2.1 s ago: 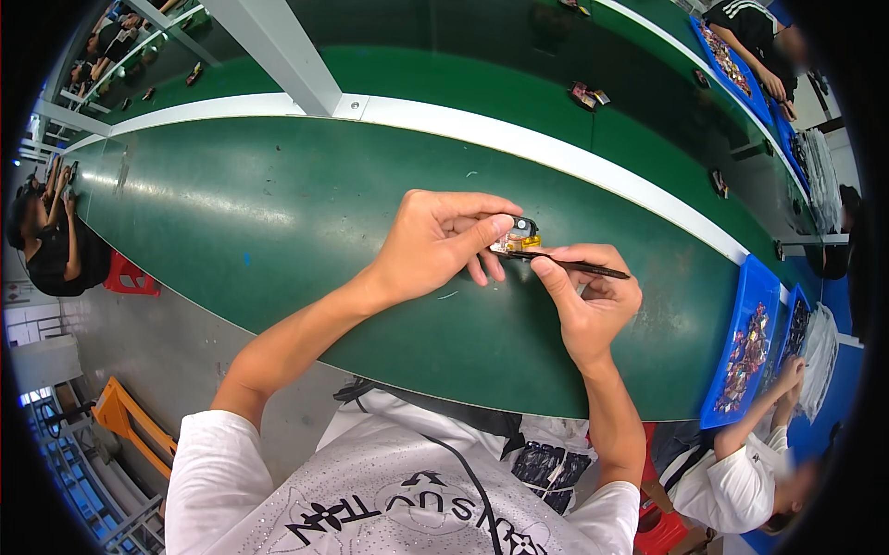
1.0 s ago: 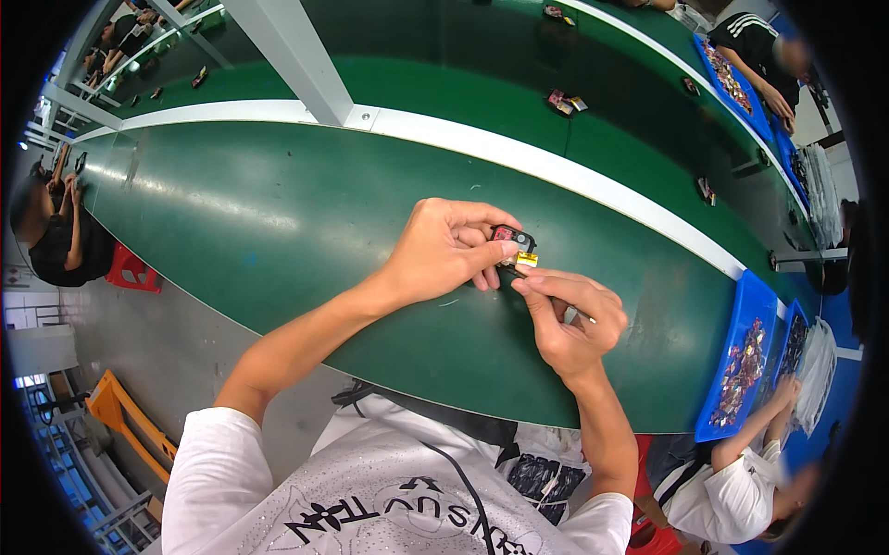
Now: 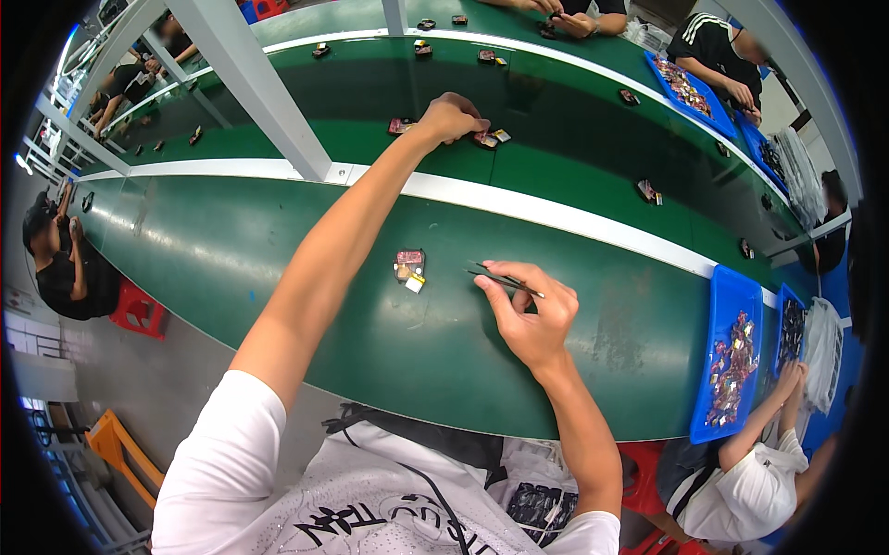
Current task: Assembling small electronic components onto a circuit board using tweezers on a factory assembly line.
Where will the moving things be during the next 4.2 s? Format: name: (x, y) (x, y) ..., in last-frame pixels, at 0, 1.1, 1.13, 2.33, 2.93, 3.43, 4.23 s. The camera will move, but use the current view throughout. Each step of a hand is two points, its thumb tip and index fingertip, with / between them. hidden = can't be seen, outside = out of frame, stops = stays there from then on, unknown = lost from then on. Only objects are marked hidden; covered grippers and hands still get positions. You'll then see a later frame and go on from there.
black housing with circuit board and battery: (486, 137) (448, 253) (447, 253) (449, 258) (456, 261) stops
left hand: (486, 124)/(476, 128) (448, 248)/(451, 242) (448, 249)/(450, 242) (453, 254)/(453, 246) (457, 261)/(460, 252) (457, 262)/(461, 250) (457, 258)/(472, 250)

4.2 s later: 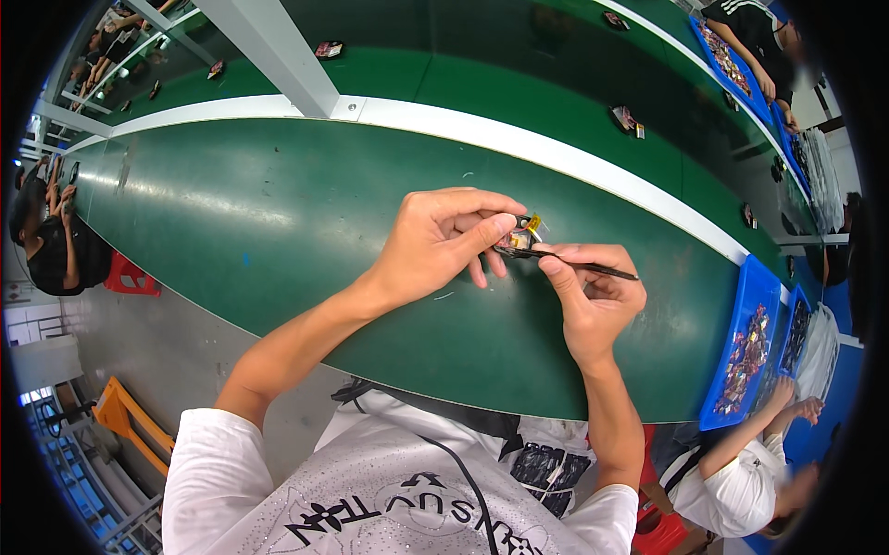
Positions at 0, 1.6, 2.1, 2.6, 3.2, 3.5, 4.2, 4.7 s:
black tweezers: (572, 264) (565, 276) (560, 278) (525, 278) (532, 259) (558, 232) (565, 236) (546, 228)
black housing with circuit board and battery: (517, 236) (516, 237) (515, 240) (595, 249) (746, 379) (650, 134) (627, 109) (627, 109)
black housing with circuit board and battery: (626, 121) (626, 121) (626, 121) (626, 121) (626, 121) (626, 121) (578, 93) (572, 97)
left hand: (507, 222)/(521, 211) (504, 220)/(519, 211) (504, 227)/(518, 215) (483, 230)/(491, 209) (483, 214)/(488, 201) (438, 65)/(441, 63) (524, 62)/(513, 66) (478, 45)/(467, 54)
right hand: (545, 257)/(562, 254) (534, 268)/(554, 264) (528, 269)/(547, 268) (507, 270)/(515, 271) (510, 261)/(527, 257) (541, 233)/(556, 228) (542, 234)/(558, 228) (526, 233)/(544, 232)

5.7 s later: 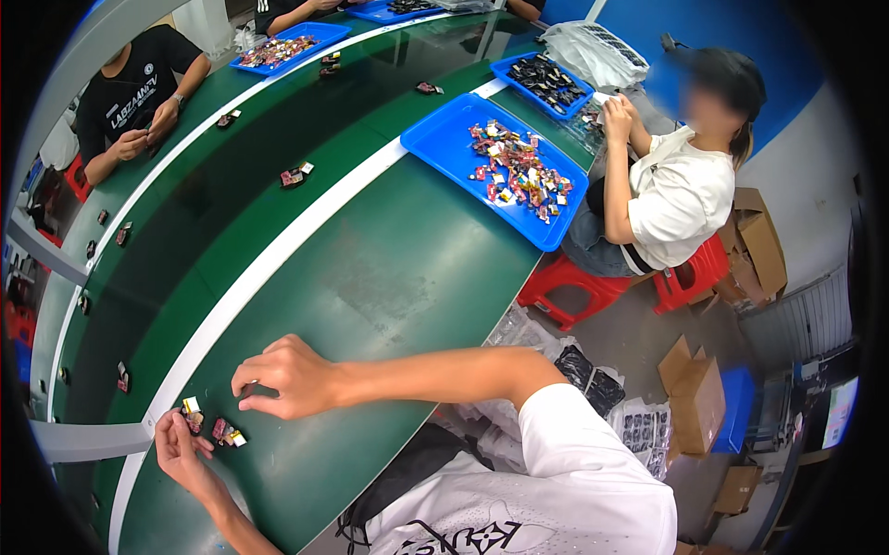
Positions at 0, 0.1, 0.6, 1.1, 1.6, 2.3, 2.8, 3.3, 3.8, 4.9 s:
black tweezers: (251, 388) (250, 391) (256, 393) (254, 391) (254, 391) (254, 391) (253, 389) (251, 391) (261, 369) (263, 357)
black housing with circuit board and battery: (187, 418) (188, 417) (185, 416) (185, 401) (196, 407) (194, 408) (201, 406) (194, 410) (193, 420) (212, 411)
left hand: (173, 415)/(177, 411) (173, 416)/(178, 412) (175, 416)/(180, 412) (178, 396)/(183, 393) (190, 402)/(196, 399) (190, 403)/(194, 400) (188, 401)/(194, 398) (187, 406)/(192, 401) (212, 395)/(214, 391) (231, 393)/(226, 386)
right hand: (247, 405)/(249, 390) (247, 405)/(248, 393) (251, 407)/(250, 395) (246, 407)/(246, 395) (249, 405)/(250, 391) (251, 404)/(250, 390) (244, 404)/(245, 391) (239, 408)/(242, 395) (255, 387)/(252, 371) (257, 377)/(258, 365)

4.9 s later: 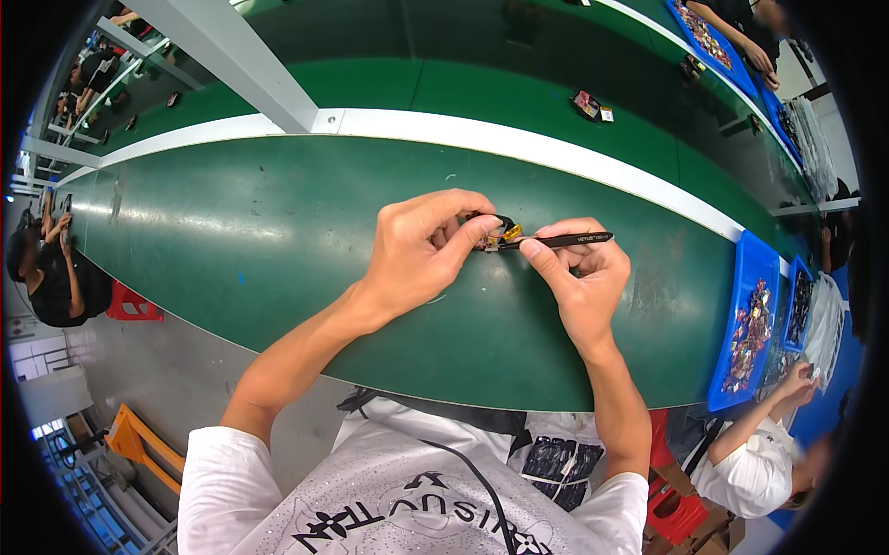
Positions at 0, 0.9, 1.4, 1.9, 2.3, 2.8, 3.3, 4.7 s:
black tweezers: (558, 240) (559, 236) (563, 237) (568, 243) (573, 260) (574, 265) (578, 258) (583, 275)
black housing with circuit board and battery: (495, 233) (514, 234) (526, 237) (529, 238) (535, 247) (543, 245) (551, 241) (583, 257)
left hand: (485, 220)/(486, 209) (494, 236)/(497, 221) (491, 233)/(495, 220) (493, 216)/(504, 209) (499, 218)/(514, 216) (502, 221)/(516, 211) (511, 232)/(523, 206) (527, 236)/(532, 217)
right hand: (528, 242)/(541, 236) (535, 240)/(544, 230) (534, 240)/(545, 233) (541, 244)/(556, 236) (539, 254)/(555, 251) (540, 259)/(557, 255) (549, 255)/(563, 250) (552, 270)/(566, 268)

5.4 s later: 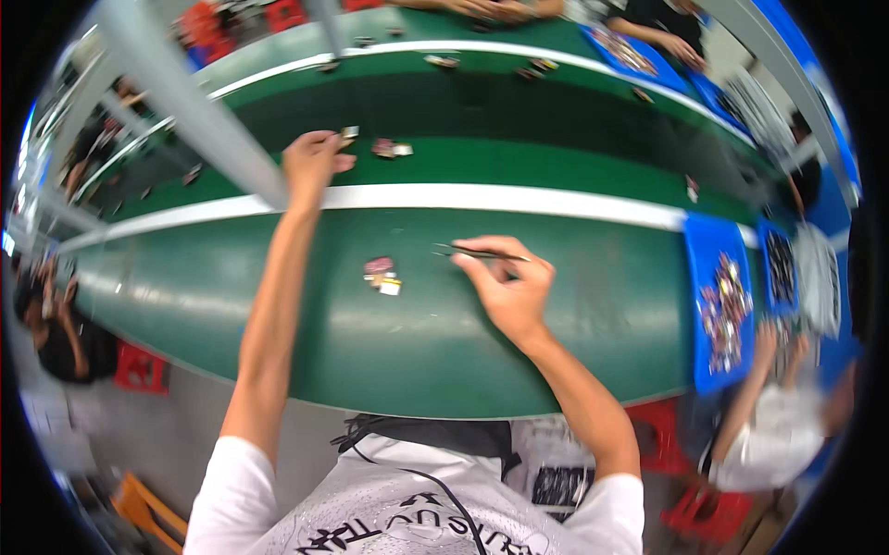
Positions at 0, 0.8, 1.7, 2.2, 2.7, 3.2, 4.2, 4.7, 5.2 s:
black tweezers: (482, 254) (493, 248) (493, 263) (497, 259) (497, 260) (499, 274) (494, 278) stops
black housing with circuit board and battery: (339, 139) (264, 156) stops
black housing with circuit board and battery: (388, 148) (368, 152) (416, 248) (420, 249) (420, 251) (423, 257) (417, 255) (420, 256) (414, 265)
left hand: (335, 135)/(335, 135) (384, 140)/(377, 150) (434, 250)/(433, 242) (438, 256)/(437, 245) (437, 254)/(442, 245) (436, 250)/(451, 250) (433, 253)/(445, 248) (436, 253)/(448, 247) (452, 258)/(455, 245)
right hand: (462, 256)/(468, 245) (471, 252)/(479, 242) (473, 266)/(482, 258) (477, 263)/(484, 257) (475, 265)/(484, 258) (471, 274)/(483, 270) (468, 278)/(481, 272) (463, 284)/(473, 274) (473, 281)/(480, 277)

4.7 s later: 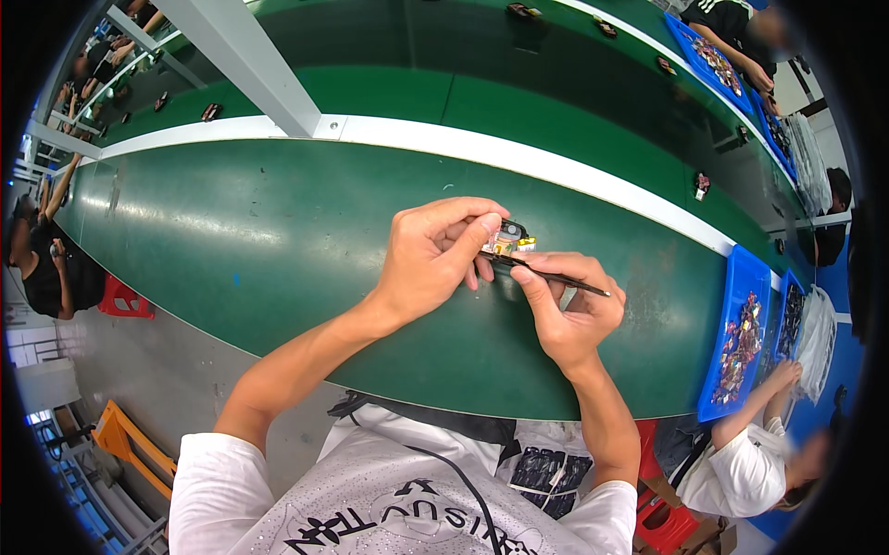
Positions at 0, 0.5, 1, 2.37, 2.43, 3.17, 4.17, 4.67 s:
black tweezers: (551, 275) (553, 275) (555, 276) (613, 234) (606, 233) (600, 254) (595, 269) (578, 274)
black housing with circuit board and battery: (507, 241) (495, 243) (499, 251) (497, 85) (488, 77) (455, 73) stops
black housing with circuit board and battery: (211, 111) (211, 111) (211, 111) (211, 111) (211, 111) (197, 113) (494, 234) (507, 249)
left hand: (494, 223)/(505, 216) (509, 231)/(513, 215) (509, 230)/(515, 225) (505, 79)/(489, 78) (508, 78)/(481, 67) (187, 114)/(182, 129) (481, 227)/(477, 226) (498, 246)/(504, 232)
right hand: (519, 267)/(535, 260) (529, 264)/(541, 263) (530, 264)/(542, 265) (594, 227)/(608, 221) (592, 230)/(605, 224) (580, 247)/(589, 240) (573, 272)/(589, 261) (550, 275)/(566, 265)

